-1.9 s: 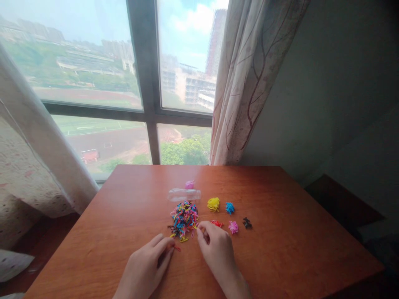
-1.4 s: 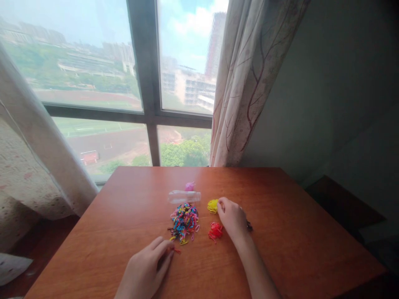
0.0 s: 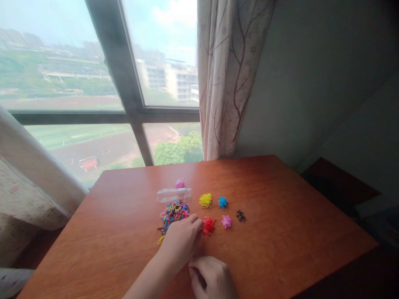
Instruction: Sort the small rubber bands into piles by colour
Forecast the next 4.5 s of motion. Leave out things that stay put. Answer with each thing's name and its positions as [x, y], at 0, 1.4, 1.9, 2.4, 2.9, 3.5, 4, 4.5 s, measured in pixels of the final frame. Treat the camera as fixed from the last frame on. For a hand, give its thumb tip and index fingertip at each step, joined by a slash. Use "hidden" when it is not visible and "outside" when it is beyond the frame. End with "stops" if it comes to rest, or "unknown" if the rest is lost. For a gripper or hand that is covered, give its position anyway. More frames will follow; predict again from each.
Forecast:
yellow rubber band: [160, 241] [166, 247] [169, 254] stops
black rubber band: hidden hidden hidden [176, 241] [172, 245] [209, 227] [241, 218] hidden
left hand: [197, 229]/[199, 233] [165, 247]/[168, 251] [163, 253]/[167, 258] [165, 251]/[166, 256] [167, 250]/[171, 244] [168, 246]/[168, 251] stops
right hand: [197, 269]/[190, 274] [191, 257]/[185, 259] [184, 249]/[178, 247] [182, 245]/[177, 247] [177, 247]/[174, 253] [212, 230]/[210, 233] [244, 219]/[244, 223] [213, 239]/[211, 245]

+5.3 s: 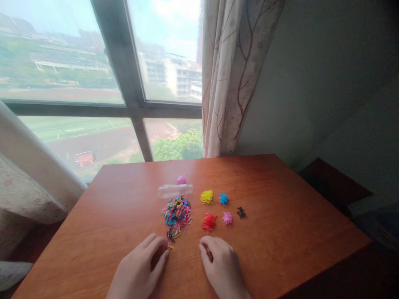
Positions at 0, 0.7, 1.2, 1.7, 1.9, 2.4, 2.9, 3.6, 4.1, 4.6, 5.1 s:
yellow rubber band: [171, 248] [202, 197] [205, 195] hidden hidden hidden hidden hidden hidden hidden hidden
black rubber band: hidden hidden hidden hidden hidden [171, 238] [198, 231] [242, 215] [239, 212] hidden hidden
left hand: [166, 251]/[166, 254] [198, 197]/[199, 200] [200, 198]/[201, 201] [176, 215]/[175, 219] [168, 229]/[167, 235] [167, 232]/[168, 235] [166, 233]/[169, 236] [166, 233]/[169, 235] [166, 234]/[170, 235] [165, 237]/[170, 238] [165, 236]/[168, 239]
right hand: [206, 246]/[201, 252] [206, 247]/[201, 251] [206, 247]/[201, 251] [205, 247]/[200, 251] [199, 248]/[193, 251] [178, 244]/[174, 246] [202, 235]/[199, 242] [246, 216]/[243, 219] [239, 219]/[238, 222] [196, 245]/[192, 250] [196, 250]/[191, 255]

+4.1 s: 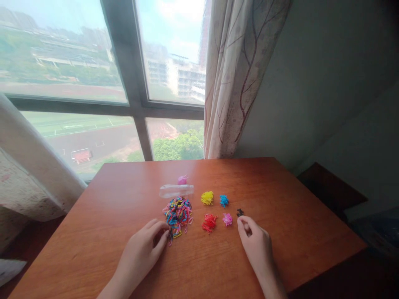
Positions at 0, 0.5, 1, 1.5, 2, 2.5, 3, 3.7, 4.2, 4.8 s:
pink rubber band: [170, 243] [170, 243] [170, 243] [170, 243] [176, 245] [232, 219] hidden hidden hidden hidden
pink rubber band: hidden hidden hidden hidden hidden hidden [177, 230] [178, 233] [176, 233] [203, 219]
pink rubber band: hidden hidden hidden hidden hidden hidden hidden hidden [179, 231] [196, 232]
left hand: [167, 233]/[170, 235] [166, 236]/[170, 238] [166, 235]/[168, 239] [167, 235]/[168, 239] [166, 234]/[167, 238] [166, 233]/[170, 235] [165, 235]/[170, 237] [173, 235]/[173, 236] [174, 235]/[174, 237] [199, 219]/[202, 223]
right hand: [239, 221]/[238, 224] [197, 245]/[192, 250] [196, 250]/[191, 255] [172, 252]/[171, 248] [185, 248]/[182, 254] [235, 219]/[233, 223] [223, 225]/[218, 228] [191, 242]/[185, 245] [191, 243]/[184, 245] [197, 260]/[189, 265]

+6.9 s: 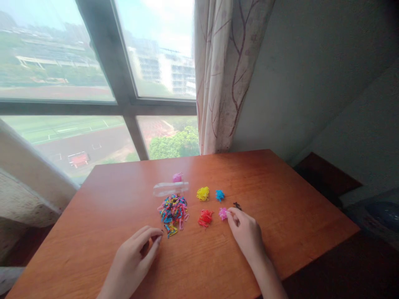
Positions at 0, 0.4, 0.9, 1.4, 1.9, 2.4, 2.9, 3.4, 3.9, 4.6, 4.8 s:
yellow rubber band: [173, 232] [173, 232] [173, 232] [173, 232] [175, 234] [175, 240] [171, 238] [188, 218] [204, 195] hidden hidden
right hand: [230, 212]/[227, 215] [225, 212]/[223, 214] [218, 220]/[213, 221] [183, 239]/[178, 238] [183, 237]/[179, 240] [183, 237]/[179, 239] [181, 237]/[177, 241] [196, 217]/[193, 220] [208, 195]/[207, 199] [192, 229]/[187, 231] [188, 234]/[185, 236]

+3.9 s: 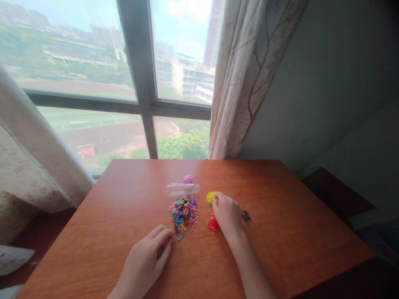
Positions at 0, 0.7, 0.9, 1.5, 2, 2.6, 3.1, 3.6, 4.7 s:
black rubber band: [176, 232] [176, 232] [176, 232] [176, 232] [176, 232] [176, 232] [176, 232] [176, 232] [199, 234]
blue rubber band: [180, 238] [180, 238] [180, 238] [181, 237] [182, 233] [233, 202] hidden hidden hidden
left hand: [170, 239]/[176, 242] [171, 240]/[176, 242] [171, 240]/[176, 242] [175, 240]/[179, 243] [177, 237]/[180, 240] [230, 207]/[228, 205] [227, 204]/[225, 195] [179, 216]/[178, 219] [172, 227]/[174, 229]
right hand: [218, 199]/[216, 203] [201, 231]/[196, 232] [197, 235]/[194, 237] [194, 243]/[189, 244] [194, 245]/[188, 247] [197, 250]/[190, 248] [196, 247]/[190, 248] [191, 245]/[187, 248] [205, 235]/[201, 241]

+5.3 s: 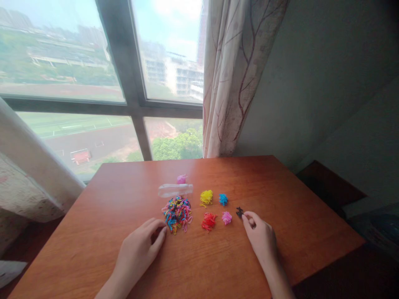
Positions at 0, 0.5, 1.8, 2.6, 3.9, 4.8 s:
pink rubber band: [185, 227] [185, 227] [184, 228] [181, 237] [230, 219] hidden
yellow rubber band: [174, 228] [174, 228] [174, 228] [175, 237] [174, 241] [174, 241]
left hand: [166, 230]/[168, 231] [166, 230]/[169, 233] [166, 231]/[171, 231] [170, 237]/[173, 241] [169, 234]/[173, 237] [170, 232]/[172, 236]
right hand: [245, 216]/[243, 217] [219, 225]/[215, 226] [189, 233]/[186, 232] [192, 241]/[189, 247] [232, 222]/[229, 222] [194, 246]/[189, 252]

